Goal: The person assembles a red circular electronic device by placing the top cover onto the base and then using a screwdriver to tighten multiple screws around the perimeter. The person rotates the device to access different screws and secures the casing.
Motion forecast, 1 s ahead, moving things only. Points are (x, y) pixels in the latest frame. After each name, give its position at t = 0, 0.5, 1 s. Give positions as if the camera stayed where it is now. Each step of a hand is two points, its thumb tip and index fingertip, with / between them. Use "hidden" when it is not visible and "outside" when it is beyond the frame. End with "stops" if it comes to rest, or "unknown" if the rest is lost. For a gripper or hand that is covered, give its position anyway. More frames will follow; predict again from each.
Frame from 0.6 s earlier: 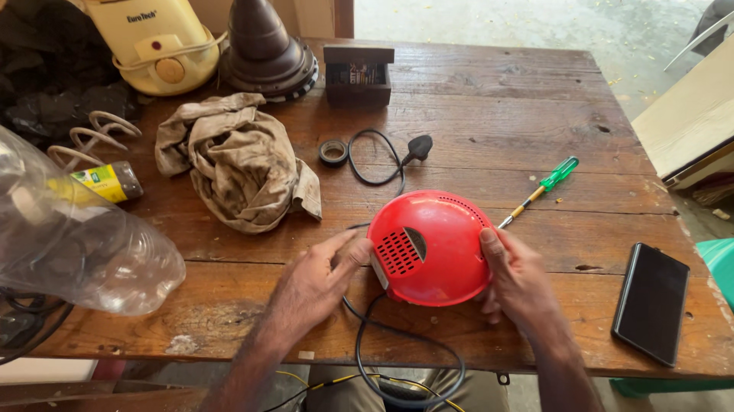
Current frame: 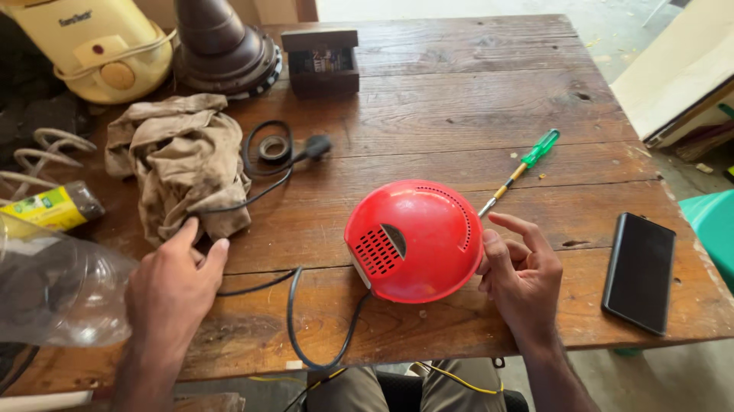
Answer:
red round electronic device: (414, 241) (398, 233) (398, 233)
black power cord with plug: (220, 293) (254, 286) (254, 286)
thin yellow and black wire: (442, 373) (442, 373) (426, 381)
left hand: (226, 242)/(197, 217) (382, 388)/(374, 356) (387, 386)/(386, 356)
right hand: (488, 232)/(491, 215) outside (458, 400)/(453, 378)

